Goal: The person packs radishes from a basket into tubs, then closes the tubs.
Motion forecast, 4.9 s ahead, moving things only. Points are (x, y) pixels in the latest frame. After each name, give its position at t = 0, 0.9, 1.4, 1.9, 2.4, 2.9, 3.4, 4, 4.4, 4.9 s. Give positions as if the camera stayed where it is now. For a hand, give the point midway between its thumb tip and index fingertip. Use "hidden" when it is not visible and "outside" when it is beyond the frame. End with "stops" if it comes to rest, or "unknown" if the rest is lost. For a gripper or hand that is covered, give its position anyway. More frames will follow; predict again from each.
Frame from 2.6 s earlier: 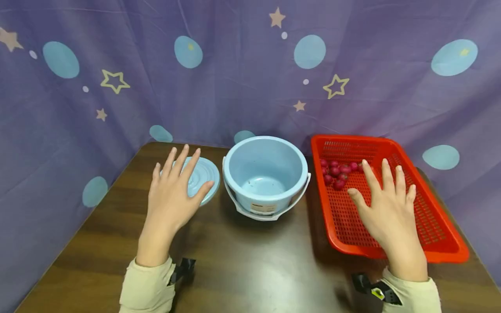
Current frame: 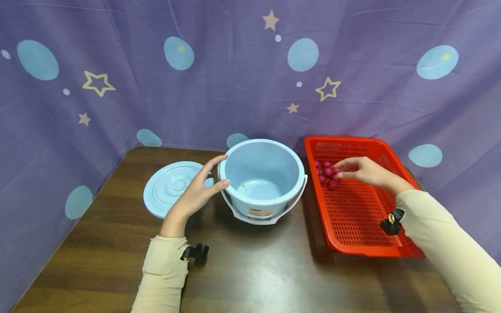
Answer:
small red radish: (333, 184) (333, 184) (336, 174) (338, 162) (329, 160) (308, 158) (285, 163) (273, 180) (274, 196) (274, 196)
right hand: (330, 172) (326, 184) (331, 174) (333, 163) (324, 161) (303, 159) (280, 164) (268, 181) (270, 175) (297, 155)

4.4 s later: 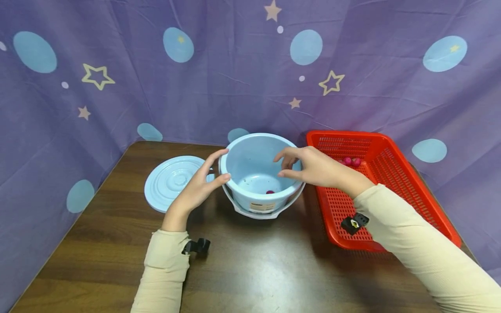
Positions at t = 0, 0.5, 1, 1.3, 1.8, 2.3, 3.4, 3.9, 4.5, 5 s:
small red radish: (338, 173) (338, 173) (338, 173) (338, 173) (338, 173) (338, 173) (345, 163) (342, 156) (332, 152) (315, 153)
right hand: (271, 170) (299, 150) (326, 153) (336, 161) (339, 172) (331, 174) (338, 163) (335, 155) (326, 150) (309, 152)

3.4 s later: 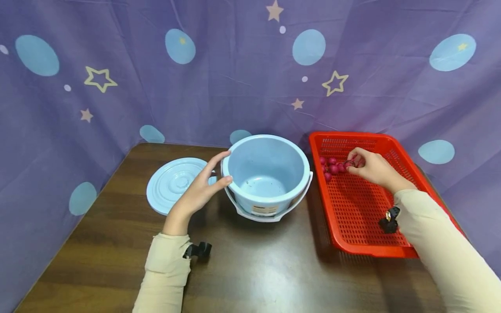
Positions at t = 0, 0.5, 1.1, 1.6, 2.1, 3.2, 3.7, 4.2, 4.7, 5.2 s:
small red radish: (349, 165) (346, 158) (336, 153) (318, 155) (292, 164) (279, 182) hidden hidden hidden hidden
right hand: (342, 165) (339, 156) (330, 151) (313, 154) (287, 164) (271, 184) (281, 165) (304, 147) (321, 148) (328, 163)

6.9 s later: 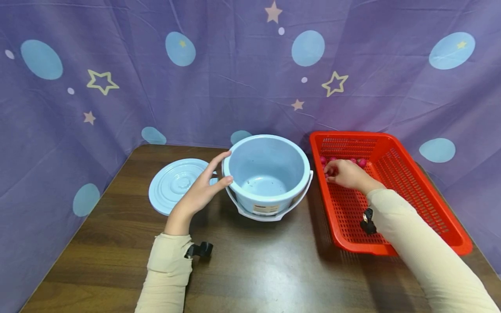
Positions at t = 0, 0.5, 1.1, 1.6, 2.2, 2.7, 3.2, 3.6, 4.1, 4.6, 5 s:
small red radish: (329, 177) (331, 173) (332, 167) (328, 164) (305, 168) (290, 177) (289, 183) (268, 197) stops
right hand: (320, 178) (324, 172) (326, 166) (321, 164) (300, 169) (286, 179) (286, 182) (293, 172) (312, 159) (328, 158) (337, 159)

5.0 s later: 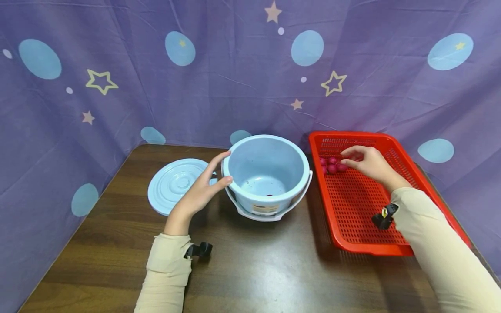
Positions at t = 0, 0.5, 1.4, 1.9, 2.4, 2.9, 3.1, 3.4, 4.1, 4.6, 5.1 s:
large red radish: (342, 167) (342, 167) (342, 168) (349, 165) (349, 162) (343, 165) (340, 166) (336, 167) (321, 169) (296, 172) (286, 178)
right hand: (336, 158) (338, 162) (333, 169) (340, 165) (340, 164) (335, 167) (333, 169) (328, 170) (313, 173) (288, 175) (277, 182)

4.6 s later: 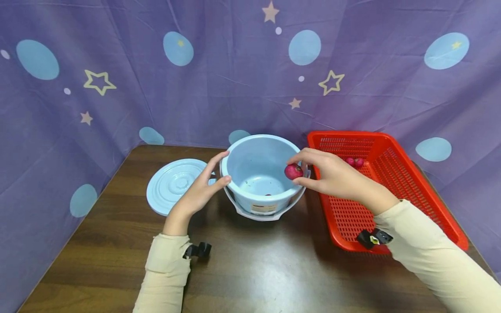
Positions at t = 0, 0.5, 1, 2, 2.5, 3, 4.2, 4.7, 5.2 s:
large red radish: (294, 171) (284, 178) (254, 180) stops
right hand: (286, 175) (275, 182) (284, 173) (321, 159) (326, 163) (323, 169) (327, 167) stops

